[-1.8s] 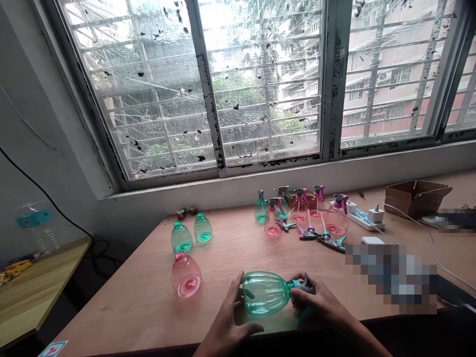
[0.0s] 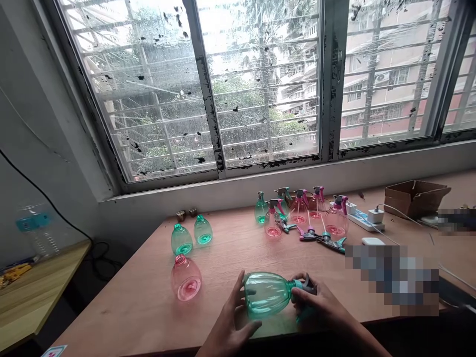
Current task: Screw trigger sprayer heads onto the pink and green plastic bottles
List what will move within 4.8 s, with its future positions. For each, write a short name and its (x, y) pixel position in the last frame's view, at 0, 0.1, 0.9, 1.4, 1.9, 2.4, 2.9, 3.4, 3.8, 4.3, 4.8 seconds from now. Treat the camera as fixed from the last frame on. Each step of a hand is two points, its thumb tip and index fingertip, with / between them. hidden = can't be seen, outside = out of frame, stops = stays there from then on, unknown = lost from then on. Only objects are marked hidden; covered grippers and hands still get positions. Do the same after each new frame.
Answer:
right hand: (293, 289)/(292, 286) (293, 290)/(292, 286) (293, 291)/(292, 288) (291, 294)/(291, 288) (291, 294)/(291, 289) (291, 294)/(291, 288) (292, 293)/(291, 289) (291, 294)/(290, 290) (292, 296)/(291, 290) (291, 298)/(292, 294) (291, 300)/(292, 294)

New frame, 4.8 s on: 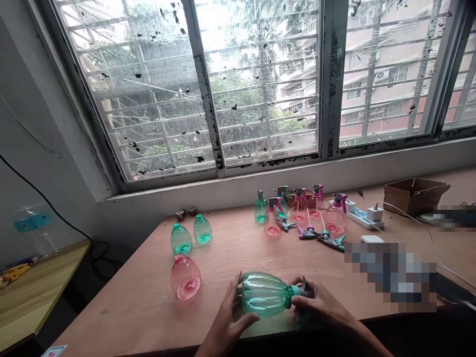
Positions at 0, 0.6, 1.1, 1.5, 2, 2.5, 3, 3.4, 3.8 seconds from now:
green plastic bottle: (264, 295) (268, 299) (266, 295) (258, 288) (245, 258) (237, 230) (245, 226) stops
grey and teal trigger sprayer head: (304, 296) (308, 300) (306, 300) (300, 286) (253, 229) (234, 211) (243, 206) stops
left hand: (254, 314)/(243, 273) (258, 320)/(248, 281) (254, 315)/(247, 277) (254, 308)/(242, 275) (249, 268)/(237, 261) (237, 234)/(233, 229) (253, 239)/(233, 223) (211, 219)/(197, 211) (212, 226)/(199, 218)
right hand: (290, 298)/(291, 292) (290, 285)/(291, 292) (288, 284)/(292, 293) (307, 263)/(289, 286) (296, 277)/(291, 289) (293, 283)/(291, 293) (292, 283)/(292, 294) (288, 286)/(290, 300) (287, 283)/(288, 297)

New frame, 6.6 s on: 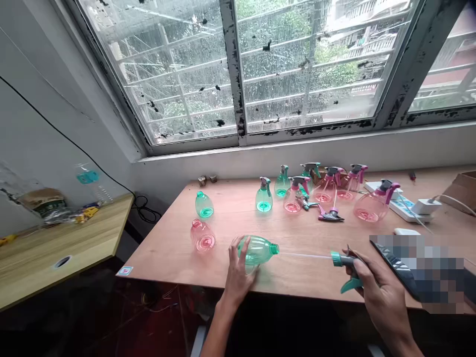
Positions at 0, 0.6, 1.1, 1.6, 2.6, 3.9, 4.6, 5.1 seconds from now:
green plastic bottle: (257, 251) (247, 271) (245, 274) (250, 268) (264, 254) stops
grey and teal trigger sprayer head: (350, 268) (321, 276) (297, 273) (294, 263) (301, 262) (305, 266) stops
left hand: (254, 264)/(248, 240) (247, 283)/(238, 257) (251, 289)/(228, 257) (253, 280)/(232, 248) (269, 276)/(250, 234) (267, 277)/(251, 234) (263, 268)/(258, 239) (266, 274)/(260, 241)
right hand: (353, 260)/(344, 253) (325, 267)/(318, 260) (292, 269)/(290, 266) (289, 255)/(283, 252) (291, 265)/(288, 256) (294, 266)/(290, 258) stops

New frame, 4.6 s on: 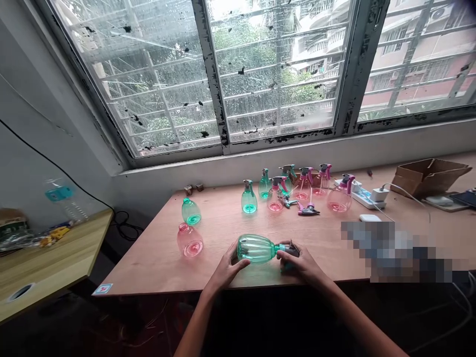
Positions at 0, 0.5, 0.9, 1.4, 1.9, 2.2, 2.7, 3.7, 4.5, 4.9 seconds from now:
left hand: (250, 260)/(245, 235) (253, 265)/(246, 237) stops

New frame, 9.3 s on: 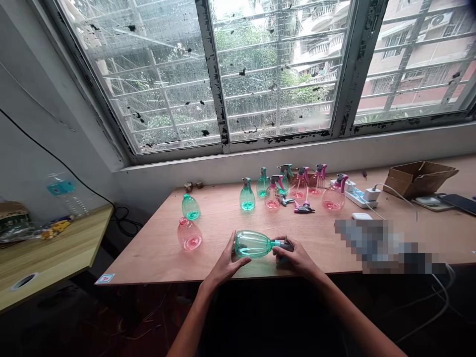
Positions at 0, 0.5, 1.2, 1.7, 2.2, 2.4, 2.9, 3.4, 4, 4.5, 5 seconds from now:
right hand: (275, 248)/(273, 242) (275, 247)/(276, 254) (275, 246)/(275, 251) (276, 246)/(277, 247) stops

